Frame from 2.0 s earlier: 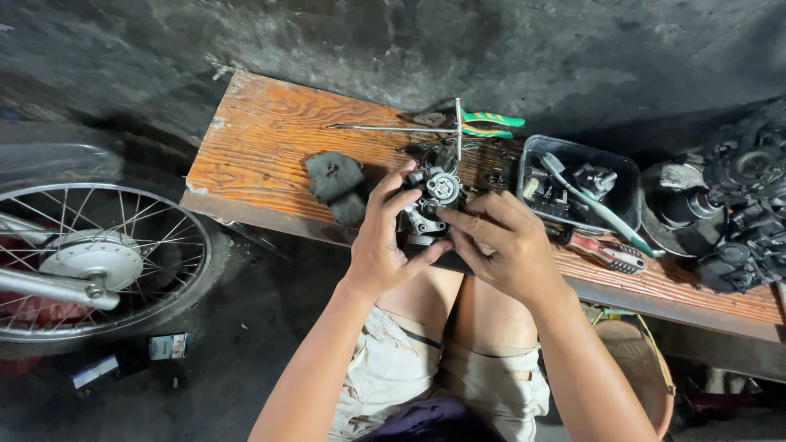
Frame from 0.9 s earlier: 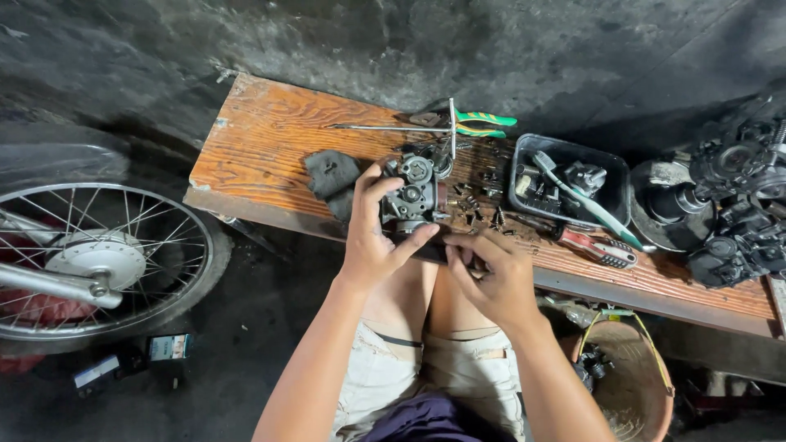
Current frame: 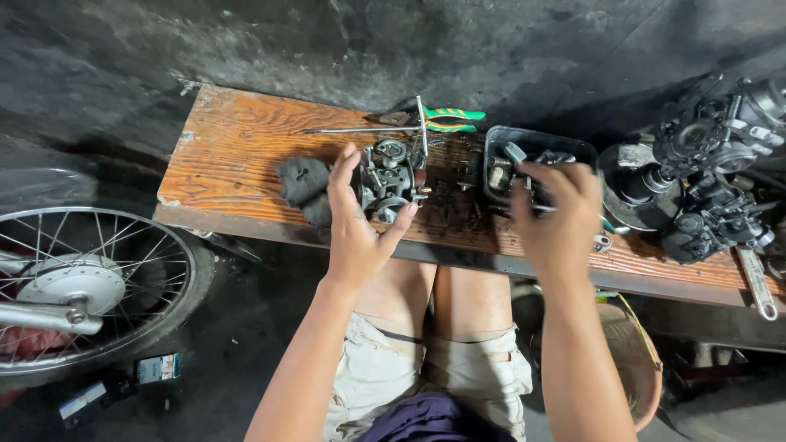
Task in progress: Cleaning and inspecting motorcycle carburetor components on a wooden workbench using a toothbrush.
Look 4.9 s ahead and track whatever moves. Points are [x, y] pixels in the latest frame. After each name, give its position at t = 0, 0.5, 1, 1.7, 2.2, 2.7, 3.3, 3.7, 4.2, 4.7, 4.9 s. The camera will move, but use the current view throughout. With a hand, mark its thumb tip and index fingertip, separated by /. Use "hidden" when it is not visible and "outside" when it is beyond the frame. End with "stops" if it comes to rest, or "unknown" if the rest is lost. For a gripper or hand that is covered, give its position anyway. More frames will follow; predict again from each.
green and white toothbrush: [521, 160] [574, 169] [600, 176] [637, 162] [657, 169] [678, 166] [653, 168] [686, 172] [689, 202] [660, 202] [666, 196]
small metal part with spring: hidden hidden hidden [509, 160] [524, 159] [533, 155] [532, 151] [535, 163] [537, 175] [535, 175] [536, 165]
left hand: [413, 205]/[357, 155] [463, 198]/[470, 178] [456, 182]/[465, 178] [514, 166]/[518, 148] [525, 171]/[520, 153] [541, 174]/[537, 140] [542, 167]/[530, 141] [544, 174]/[536, 157] [549, 177]/[541, 167] [543, 180]/[534, 168] [541, 174]/[529, 159]
right hand: [522, 186]/[521, 171] [571, 201]/[572, 190] [567, 200]/[566, 189] [586, 226]/[580, 215] [588, 232]/[583, 219] [591, 230]/[585, 217] [585, 227]/[577, 223] [593, 232]/[587, 223] [581, 243]/[585, 235] [576, 225]/[577, 218] [587, 227]/[582, 219]

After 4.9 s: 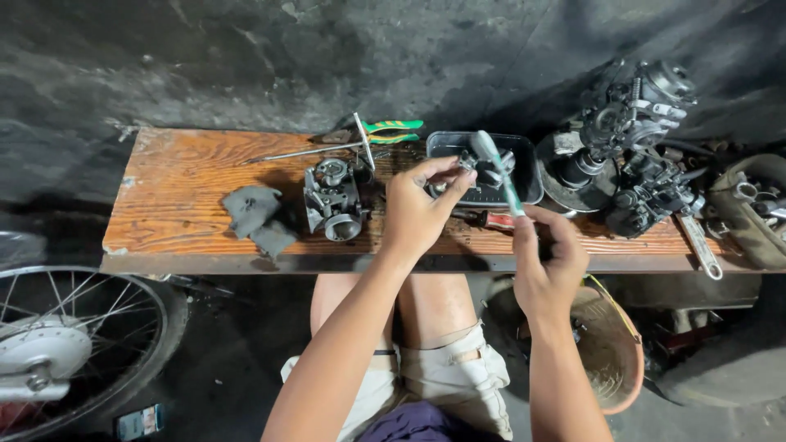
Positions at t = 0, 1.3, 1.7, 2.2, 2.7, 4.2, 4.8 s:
left hand: [472, 174]/[460, 160] [474, 163]/[470, 141] [472, 162]/[461, 143] [472, 162]/[463, 153] [468, 161]/[467, 154] [461, 158]/[460, 156] [467, 166]/[472, 160]
right hand: [522, 218]/[517, 211] [518, 225]/[514, 219] [521, 219]/[514, 214] [525, 217]/[526, 212] [524, 226]/[527, 220] [521, 208]/[525, 194] [487, 170]/[487, 165]

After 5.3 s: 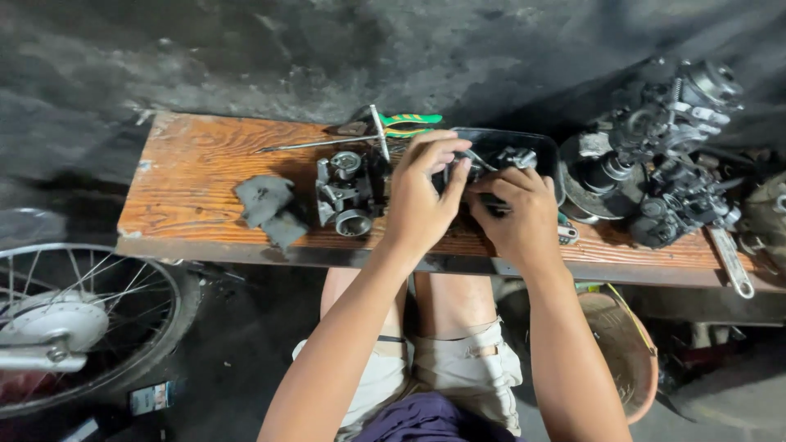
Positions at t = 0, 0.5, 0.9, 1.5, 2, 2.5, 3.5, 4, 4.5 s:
grey rag: [270, 209] [255, 198] [266, 207] [263, 206] [258, 237] [263, 234] [287, 226] [280, 227] [256, 264]
small metal part with spring: [472, 188] [390, 201] [271, 205] [252, 218] [245, 241] [257, 251] [291, 246] [287, 248] [293, 233]
left hand: [465, 159]/[467, 145] [286, 199]/[291, 195] [231, 208]/[232, 209] [239, 222]/[231, 206] [234, 238]/[232, 223] [247, 252]/[243, 244] [273, 240]/[272, 234] [262, 228]/[266, 218] [256, 261]/[231, 225]
right hand: [476, 195]/[473, 191] [406, 209]/[405, 205] [293, 207]/[293, 205] [248, 233]/[248, 226] [234, 260]/[227, 219] [251, 268]/[246, 242] [289, 267]/[288, 218] [281, 275]/[299, 222] [294, 231]/[294, 219]

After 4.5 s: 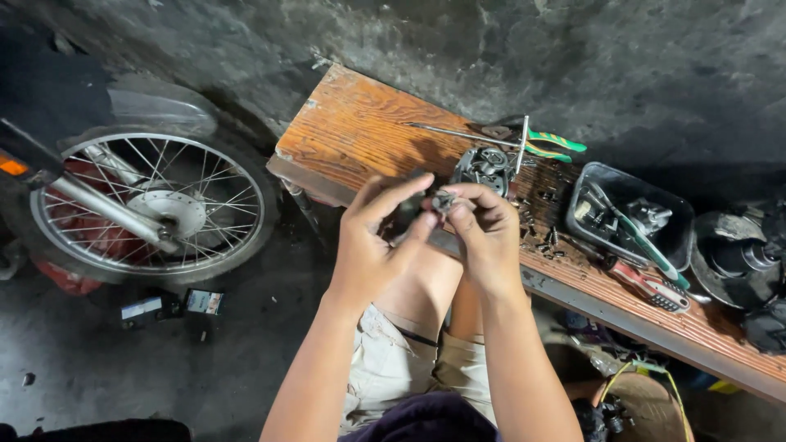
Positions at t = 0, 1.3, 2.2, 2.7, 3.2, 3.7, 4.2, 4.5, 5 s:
grey rag: [403, 216] [444, 213] [438, 217] [435, 216] [436, 206] [480, 195] [542, 218] [610, 225] [623, 219]
small metal part with spring: [445, 201] [459, 204] [453, 201] [464, 197] [490, 181] [509, 183] [568, 150] [576, 188] [587, 241]
left hand: [432, 211]/[429, 174] [456, 207]/[454, 193] [448, 199]/[443, 188] [455, 204]/[451, 186] [446, 194]/[449, 185] [518, 196]/[515, 167] [572, 164]/[564, 135] [623, 195]/[624, 188] [615, 217]/[632, 212]
right hand: [451, 200]/[446, 190] [455, 212]/[460, 203] [450, 204]/[454, 196] [474, 201]/[462, 196] [503, 187]/[488, 183] [518, 197]/[497, 192] [540, 225]/[524, 213] [616, 211]/[594, 197] [655, 200]/[639, 183]

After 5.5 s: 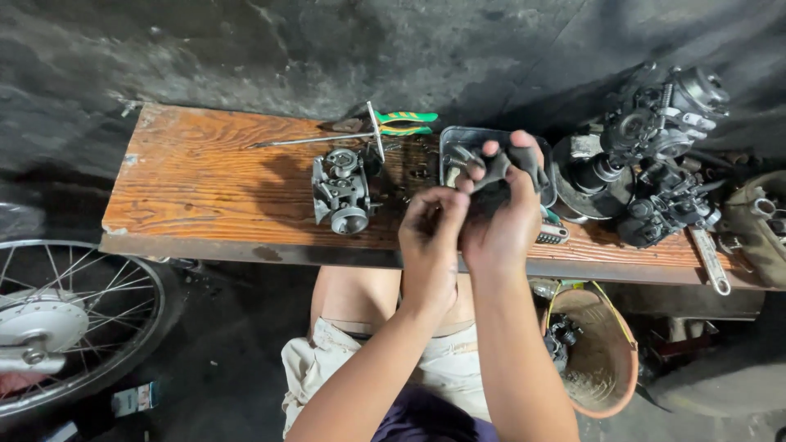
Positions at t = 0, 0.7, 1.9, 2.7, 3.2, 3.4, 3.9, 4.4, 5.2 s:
grey rag: [506, 169] [494, 141] [483, 132] [454, 250] [471, 241] [457, 242] [434, 251] [435, 257] [457, 266]
small metal part with spring: [430, 230] [435, 231] [425, 223] [431, 267] [455, 230] [445, 229] [413, 234] [414, 250] [431, 238]
left hand: [467, 190]/[461, 193] [443, 177]/[455, 177] [414, 171]/[433, 173] [420, 220]/[441, 194] [459, 243]/[448, 217] [447, 243]/[429, 202] [415, 256]/[403, 221] [416, 263]/[408, 233] [423, 258]/[431, 240]
right hand: [505, 165]/[517, 137] [518, 71]/[525, 135] [501, 96]/[464, 113] [437, 245]/[450, 228] [474, 229]/[481, 214] [464, 228]/[470, 212] [424, 245]/[437, 225] [452, 226]/[449, 216] [433, 251]/[446, 241]

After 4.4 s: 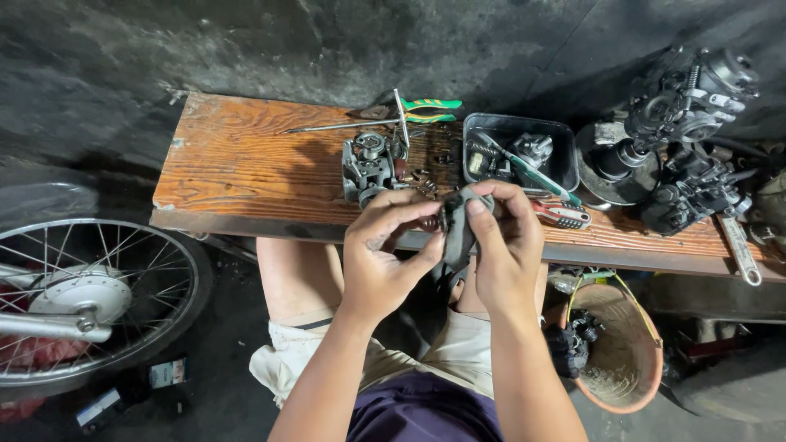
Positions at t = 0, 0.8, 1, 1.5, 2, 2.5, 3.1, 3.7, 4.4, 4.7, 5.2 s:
grey rag: [459, 228] [480, 237] [482, 233] [496, 229] [501, 224] [472, 220] [473, 217] [477, 223] [494, 231] [486, 214] [450, 212]
small metal part with spring: [441, 217] [456, 209] [461, 206] [470, 205] [463, 207] [436, 215] [441, 213] [450, 207] [462, 212] [454, 205] [420, 198]
left hand: [442, 230]/[435, 201] [448, 227]/[457, 208] [451, 223]/[460, 204] [480, 234]/[473, 193] [463, 227]/[455, 192] [432, 229]/[425, 204] [434, 225]/[431, 211] [438, 213]/[437, 202] [448, 218]/[449, 208] [437, 215]/[436, 207] [415, 204]/[405, 193]
right hand: [476, 199]/[473, 190] [458, 223]/[470, 213] [467, 214]/[473, 208] [482, 215]/[494, 206] [489, 204]/[497, 197] [445, 219]/[455, 204] [452, 212]/[467, 198] [455, 215]/[464, 204] [472, 215]/[477, 208] [472, 201]/[479, 193] [427, 211]/[436, 191]

